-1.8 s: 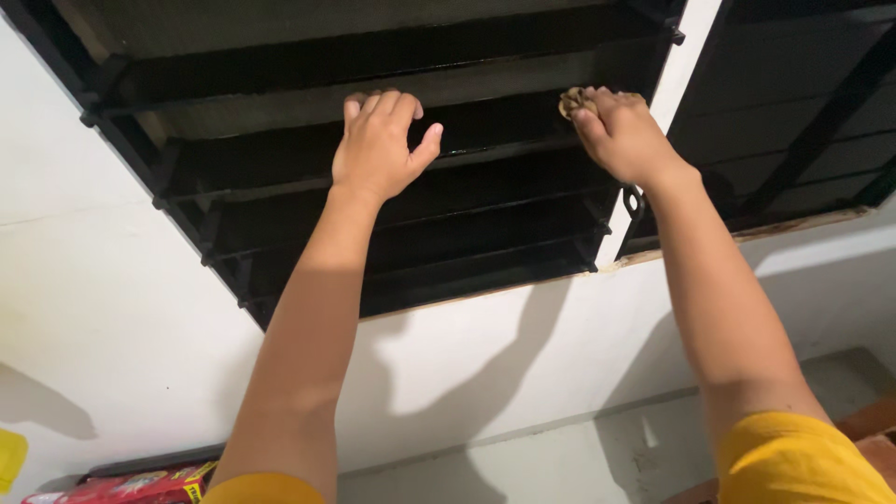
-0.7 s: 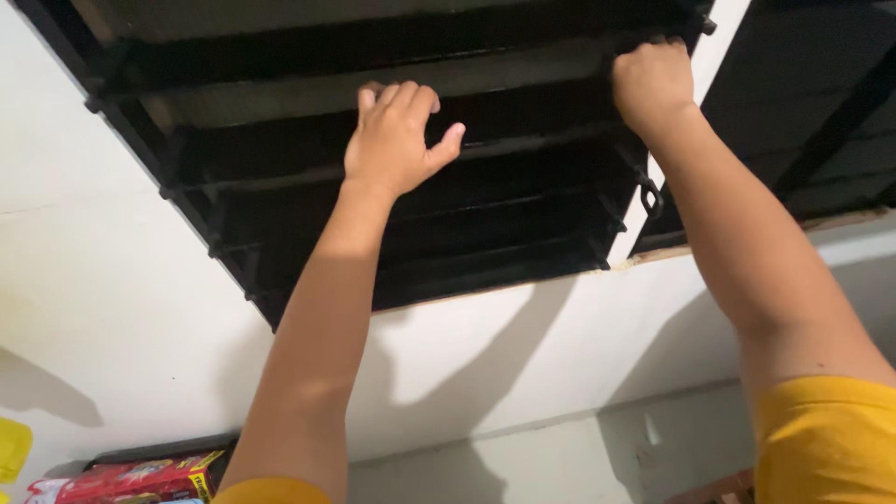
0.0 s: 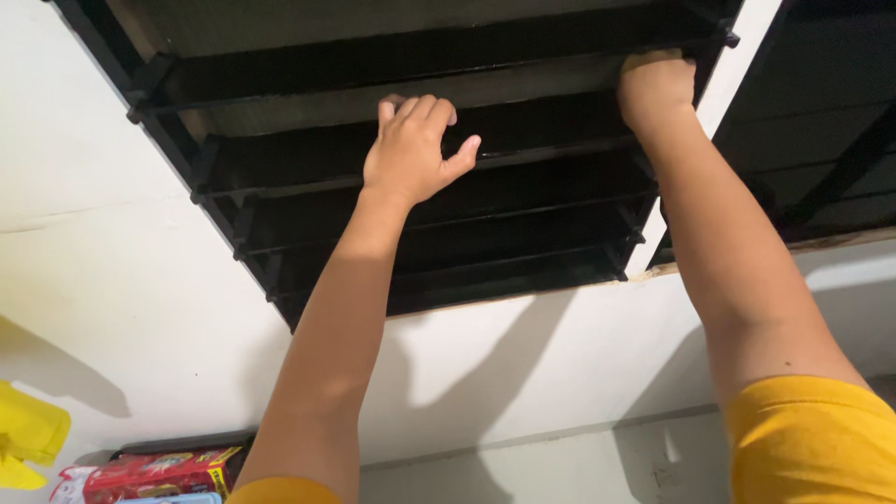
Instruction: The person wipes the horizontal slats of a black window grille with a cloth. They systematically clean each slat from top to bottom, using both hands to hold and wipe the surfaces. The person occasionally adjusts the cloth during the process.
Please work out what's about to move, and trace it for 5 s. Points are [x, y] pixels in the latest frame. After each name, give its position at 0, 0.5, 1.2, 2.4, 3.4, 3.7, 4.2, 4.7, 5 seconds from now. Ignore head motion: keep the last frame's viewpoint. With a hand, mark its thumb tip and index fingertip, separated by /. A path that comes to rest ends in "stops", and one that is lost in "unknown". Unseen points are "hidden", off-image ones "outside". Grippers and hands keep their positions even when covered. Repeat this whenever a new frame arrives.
tan cleaning cloth: [650, 57] [605, 101] [575, 116] [452, 116] [221, 139] [213, 153] [231, 129] [231, 155] [236, 152]
left hand: [476, 141]/[448, 126] [477, 139]/[449, 123] [403, 135]/[383, 131] [178, 185]/[170, 184] [151, 208]/[117, 164] [151, 209]/[117, 168] [146, 211]/[115, 170] [143, 205]/[115, 169] [156, 199]/[131, 162]
right hand: [635, 84]/[642, 69] [625, 118]/[614, 98] [594, 129]/[583, 123] [464, 124]/[454, 112] [219, 139]/[220, 137] [215, 153]/[218, 153] [224, 125]/[224, 118] [216, 124]/[220, 116] [216, 119]/[212, 110]

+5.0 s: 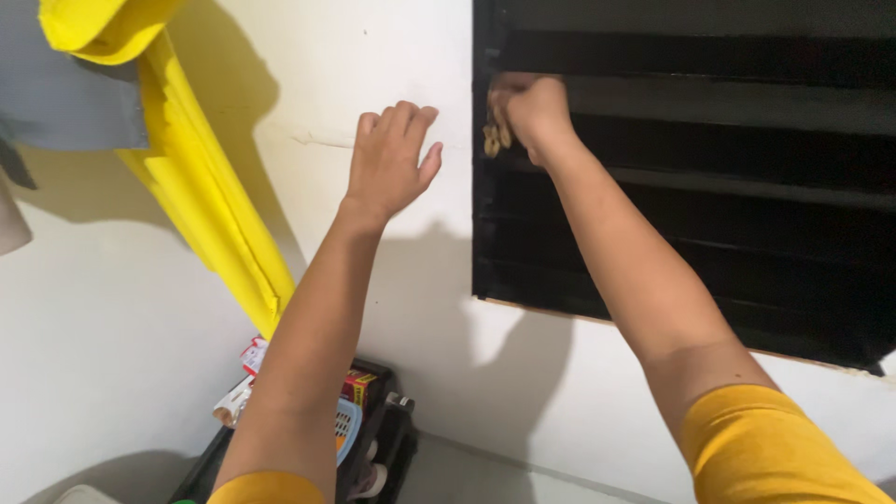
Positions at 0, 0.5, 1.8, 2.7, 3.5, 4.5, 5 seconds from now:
tan cleaning cloth: [497, 123] [519, 119] [744, 155] outside [854, 148] [731, 157] outside
left hand: [436, 148]/[434, 114] [456, 152]/[456, 126] [675, 134]/[651, 133] [643, 138]/[630, 136] [642, 140]/[629, 136] [643, 145]/[630, 138] [646, 146]/[634, 132]
right hand: [495, 91]/[492, 83] [536, 123]/[529, 122] [780, 190]/[751, 156] outside [867, 162]/[871, 152] [744, 175]/[741, 161] [818, 153]/[831, 145]

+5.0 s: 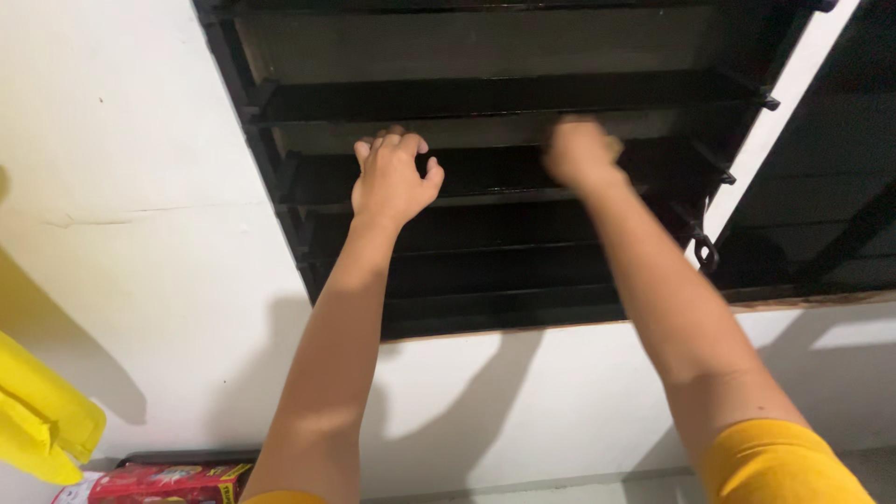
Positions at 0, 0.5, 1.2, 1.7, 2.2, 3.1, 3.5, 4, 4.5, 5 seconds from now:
tan cleaning cloth: [610, 147] [644, 147] [440, 151] [311, 153] [545, 148] [544, 170] [674, 157] [608, 161] [395, 174] [321, 174]
left hand: [432, 164]/[420, 153] [431, 165]/[419, 155] [301, 170]/[301, 179] [310, 165]/[306, 173] [485, 150]/[480, 155] [508, 139]/[498, 141] [512, 138]/[503, 142] [473, 145]/[465, 147] [277, 159]/[275, 163] [284, 162]/[280, 163]
right hand: [560, 150]/[568, 143] [649, 153]/[672, 150] [446, 153]/[460, 157] [322, 174]/[323, 170] [556, 154]/[553, 146] [569, 190]/[552, 172] [692, 177]/[681, 159] [626, 176]/[612, 163] [411, 205]/[397, 183] [324, 214]/[315, 193]

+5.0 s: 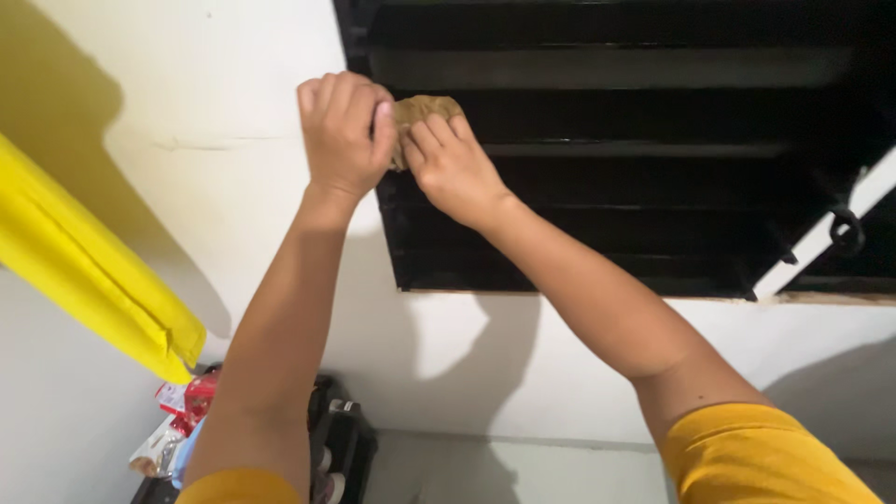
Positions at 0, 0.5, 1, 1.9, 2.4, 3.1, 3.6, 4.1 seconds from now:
tan cleaning cloth: [420, 119] [631, 122] [795, 120] [650, 118] [548, 122] [408, 108] [513, 126] [678, 122]
left hand: [388, 103]/[383, 104] [550, 101]/[536, 100] [636, 120]/[622, 110] [588, 93]/[559, 86] [505, 87]/[481, 86] [371, 106]/[368, 103] [479, 113]/[472, 109] [529, 107]/[514, 105]
right hand: [419, 161]/[412, 139] [647, 152]/[630, 124] [815, 141]/[801, 117] [659, 150]/[645, 122] [555, 156]/[541, 130] [390, 154]/[380, 129] [530, 155]/[508, 131] [703, 146]/[681, 122]

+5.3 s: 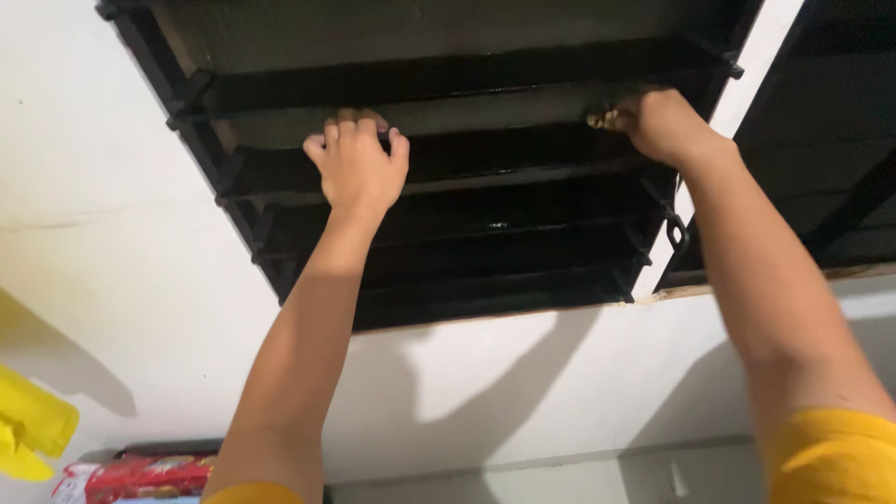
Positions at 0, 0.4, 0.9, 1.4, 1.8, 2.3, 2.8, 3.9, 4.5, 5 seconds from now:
tan cleaning cloth: [609, 119] [613, 127] [593, 147] [513, 149] [610, 117] [590, 137] [477, 154] [551, 130] [283, 155] [316, 175]
left hand: [396, 135]/[381, 136] [399, 142]/[385, 138] [398, 141]/[384, 138] [397, 144]/[384, 138] [399, 143]/[386, 137] [398, 144]/[382, 133] [400, 146]/[386, 136] [401, 135]/[388, 130] [221, 161]/[224, 155] [270, 181]/[266, 176]
right hand: [619, 119]/[620, 108] [626, 130]/[622, 119] [621, 157]/[613, 142] [544, 160]/[536, 151] [621, 118]/[621, 109] [625, 155]/[610, 129] [503, 167]/[490, 155] [558, 125]/[552, 114] [298, 158]/[295, 152] [336, 184]/[324, 172]

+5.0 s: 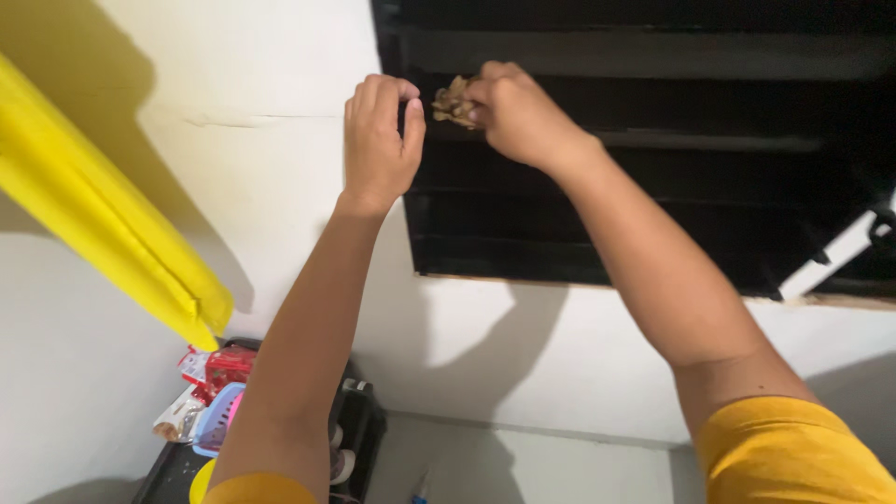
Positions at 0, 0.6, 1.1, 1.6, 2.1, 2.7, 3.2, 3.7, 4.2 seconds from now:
tan cleaning cloth: [455, 104] [839, 104] [824, 155] [771, 144] [783, 152] [785, 153] [757, 183] [697, 175] [708, 161]
left hand: [416, 102]/[413, 97] [609, 160]/[610, 153] [660, 162]/[654, 146] [642, 144]/[627, 131] [650, 147]/[628, 135] [650, 150]/[624, 139] [650, 152]/[624, 142] [650, 155]/[622, 150] [649, 157]/[622, 150]
right hand: [473, 115]/[463, 102] [854, 118]/[843, 120] [830, 175]/[827, 162] [778, 140]/[763, 132] [786, 155]/[771, 143] [795, 164]/[782, 154] [783, 206]/[768, 187] [723, 192]/[708, 176] [732, 177]/[705, 156]

